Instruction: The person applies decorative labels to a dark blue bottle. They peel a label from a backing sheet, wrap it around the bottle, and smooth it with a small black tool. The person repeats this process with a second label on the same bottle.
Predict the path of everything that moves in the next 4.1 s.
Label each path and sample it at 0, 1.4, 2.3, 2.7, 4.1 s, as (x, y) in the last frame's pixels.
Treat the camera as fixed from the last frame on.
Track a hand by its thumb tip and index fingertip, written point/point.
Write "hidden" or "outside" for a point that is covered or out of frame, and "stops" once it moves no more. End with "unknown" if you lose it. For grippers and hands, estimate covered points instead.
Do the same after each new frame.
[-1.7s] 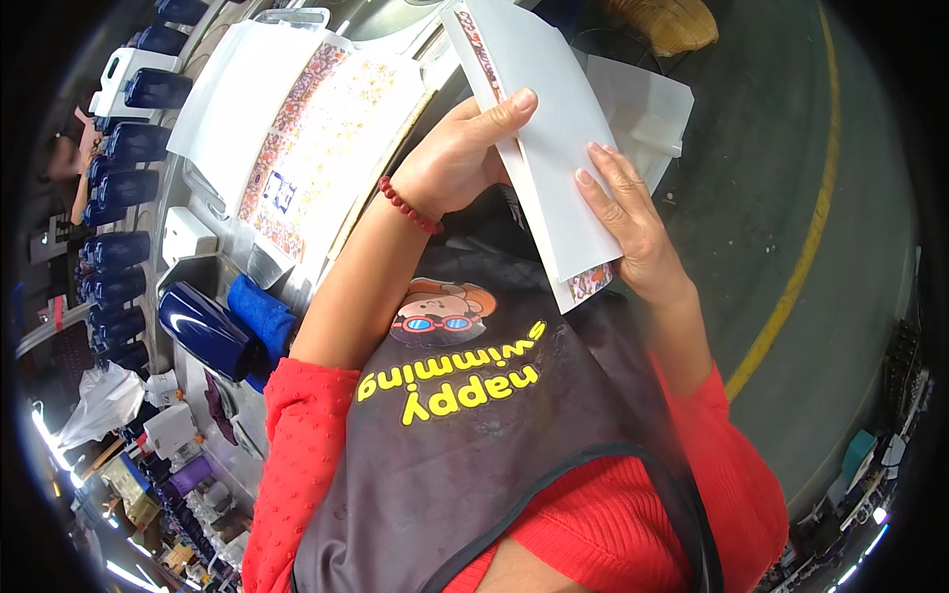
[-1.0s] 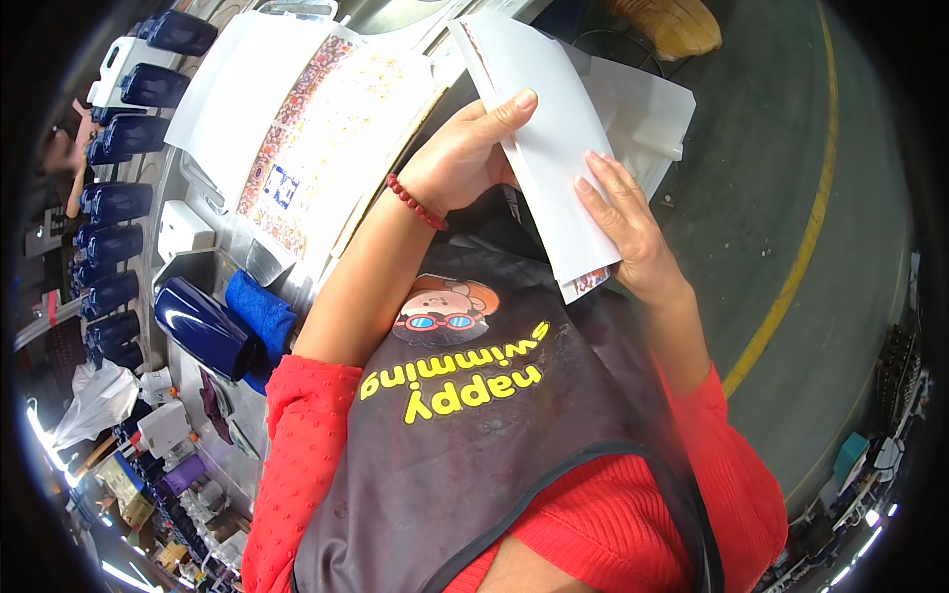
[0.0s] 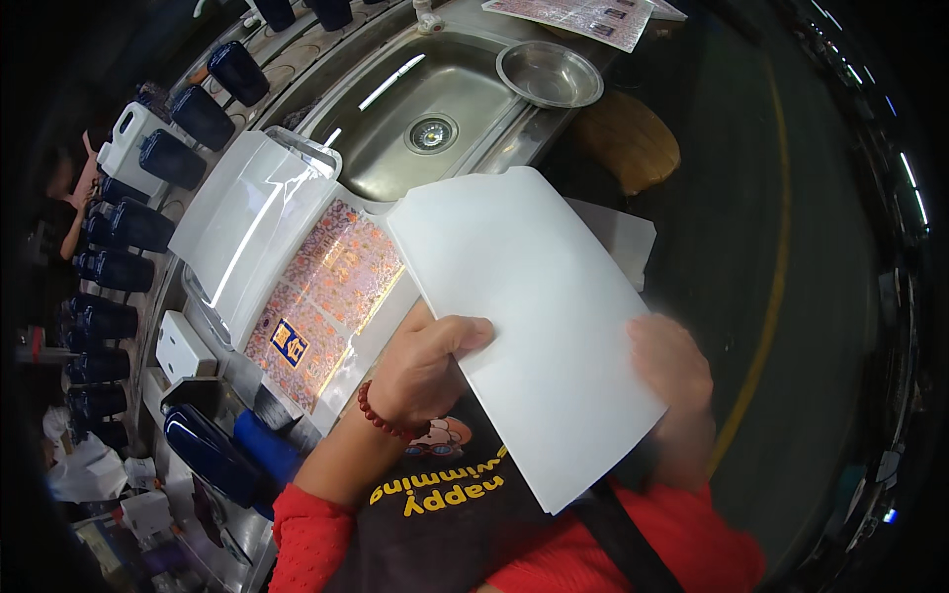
stack of white-backed label sheets: (531, 319) (477, 133) (450, 176) (406, 263) (419, 220)
left hand: (478, 332)/(500, 284) (336, 224)/(363, 176) (342, 260)/(364, 222) (316, 286)/(365, 241) (295, 253)/(321, 250)
right hand: (622, 383)/(628, 349) (565, 197)/(567, 179) (536, 238)/(541, 204) (526, 286)/(521, 253) (630, 90)/(628, 72)

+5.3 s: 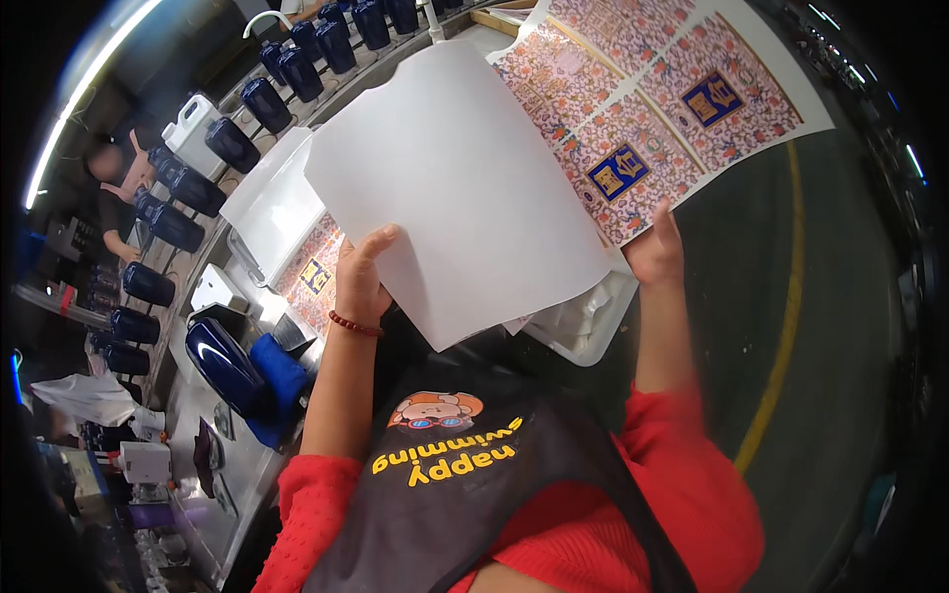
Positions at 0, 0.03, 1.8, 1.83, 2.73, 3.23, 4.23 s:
stack of white-backed label sheets: (452, 193) (453, 191) (368, 308) (369, 315) (437, 175) (439, 179) (405, 205)
dark blue bottle: (228, 368) (228, 368) (228, 368) (228, 368) (228, 368) (228, 368) (221, 435)
left hand: (389, 227)/(395, 216) (389, 228)/(393, 215) (309, 344)/(310, 326) (310, 343)/(309, 324) (290, 435)/(300, 400) (264, 462)/(269, 432) (253, 475)/(210, 450)
right hand: (660, 195)/(634, 159) (648, 194)/(634, 159) (505, 356)/(485, 318) (504, 361)/(481, 317) (479, 132)/(481, 99) (462, 141)/(454, 113) (286, 410)/(252, 392)

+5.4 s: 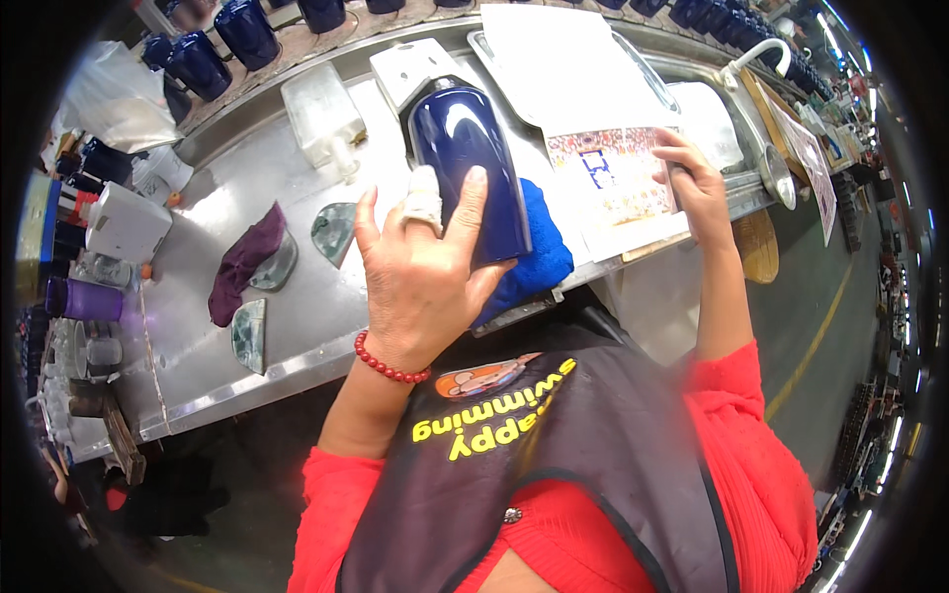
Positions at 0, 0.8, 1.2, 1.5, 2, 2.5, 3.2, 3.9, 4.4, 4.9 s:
floral label with blue and gold panel: (598, 169) (598, 169) (598, 169) (597, 171) (622, 173) (605, 135) (567, 84) (571, 61) (552, 70) (566, 57)
left hand: (498, 262)/(472, 175) (593, 226)/(579, 175) (558, 146)/(528, 148) (537, 142)/(517, 159) (572, 160)/(571, 163) (593, 155)/(580, 156) (503, 270)/(440, 199) (535, 234)/(460, 155) (496, 269)/(431, 197) (514, 271)/(435, 199)
right hand: (666, 171)/(651, 151) (613, 166)/(592, 145) (637, 150)/(622, 131) (638, 149)/(625, 131) (622, 146)/(614, 115) (603, 101)/(606, 100) (572, 66)/(581, 63) (575, 26)/(581, 27) (564, 37)/(574, 46) (566, 36)/(573, 35)

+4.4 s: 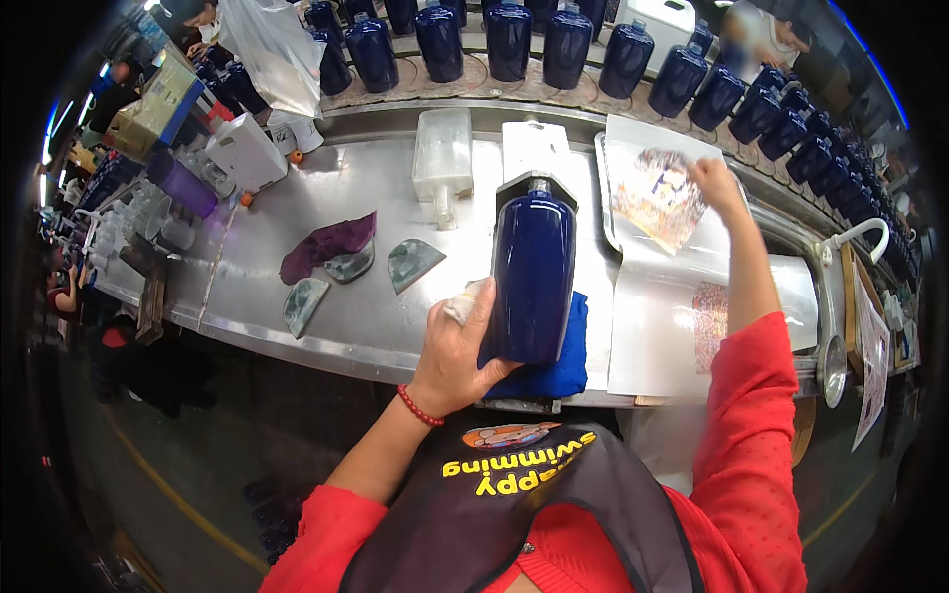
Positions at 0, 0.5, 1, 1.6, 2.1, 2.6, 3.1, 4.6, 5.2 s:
floral label with blue and gold panel: (663, 196) (675, 190) (634, 245) (576, 330) (550, 284) (549, 278) stops
left hand: (520, 361)/(492, 278) (534, 369)/(495, 281) (567, 317)/(556, 187) (514, 307)/(502, 296) (506, 219)/(501, 235) (490, 218)/(484, 200) (530, 303)/(513, 227) (518, 340)/(502, 221) (525, 339)/(510, 224)
right hand: (685, 166)/(692, 178) (683, 167)/(690, 168) (675, 214)/(696, 209) (616, 287)/(633, 284) (578, 229)/(588, 233) (591, 240)/(598, 202) (568, 294)/(578, 230) (562, 348)/(579, 232) (560, 344)/(573, 233)

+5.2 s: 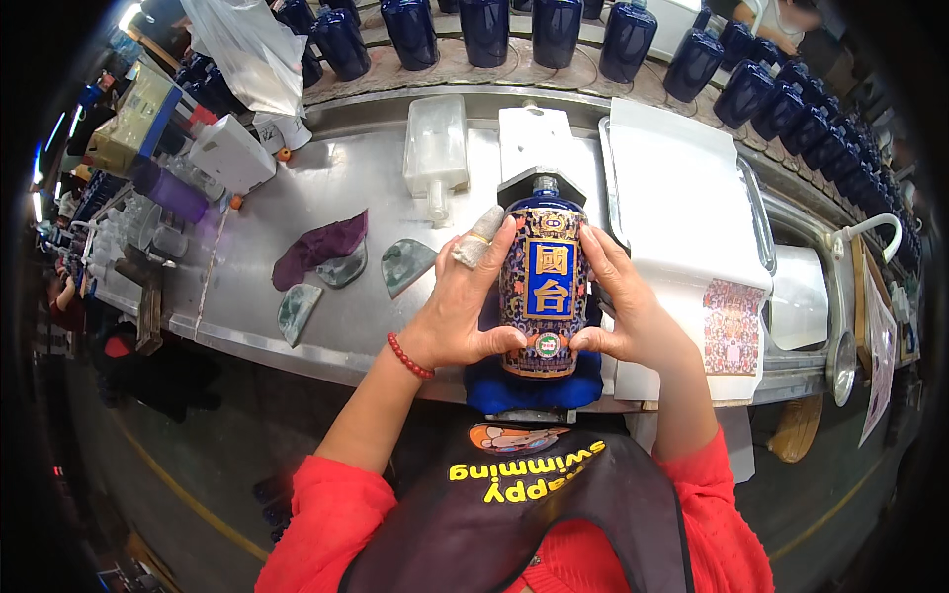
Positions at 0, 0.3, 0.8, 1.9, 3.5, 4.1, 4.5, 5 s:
small black scraper: hidden hidden hidden hidden hidden (514, 330) (527, 397) (570, 388)
left hand: (528, 350)/(509, 224) (528, 349)/(509, 222) (528, 349)/(514, 220) (519, 369)/(520, 225) unknown
right hand: (565, 353)/(579, 232) (566, 354)/(579, 230) (570, 353)/(579, 225) (571, 369)/(580, 220) (610, 277)/(593, 215) (537, 314)/(542, 309) (568, 384)/(545, 372) (581, 392)/(572, 375)

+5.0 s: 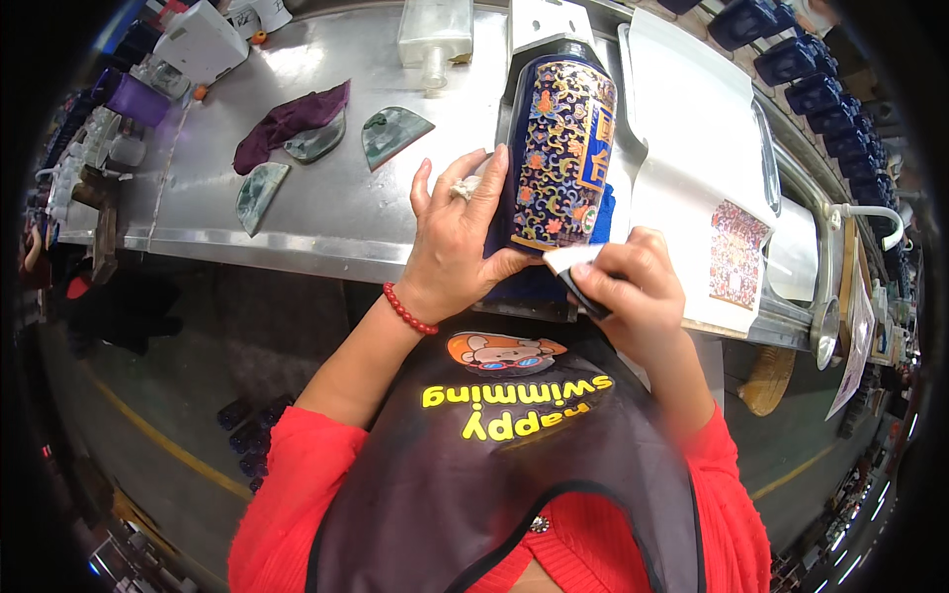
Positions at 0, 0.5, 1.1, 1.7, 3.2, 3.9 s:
dark blue bottle: (559, 153) (562, 155) (559, 153) (562, 153) (574, 137) (558, 156)
floral label with blue and gold panel: (578, 153) (577, 152) (575, 151) (579, 148) (597, 142) (576, 147)
small black scraper: (580, 282) (620, 248) (623, 246) (622, 248) (617, 254) (623, 146)
left hand: (546, 267)/(500, 146) (538, 238)/(501, 147) (526, 230)/(481, 149) (591, 280)/(534, 137) (617, 197)/(558, 66) (563, 272)/(565, 150)
right hand: (589, 290)/(587, 265) (609, 241)/(618, 228) (625, 231)/(628, 221) (630, 226)/(631, 214) (623, 227)/(627, 218) (636, 118)/(632, 113)

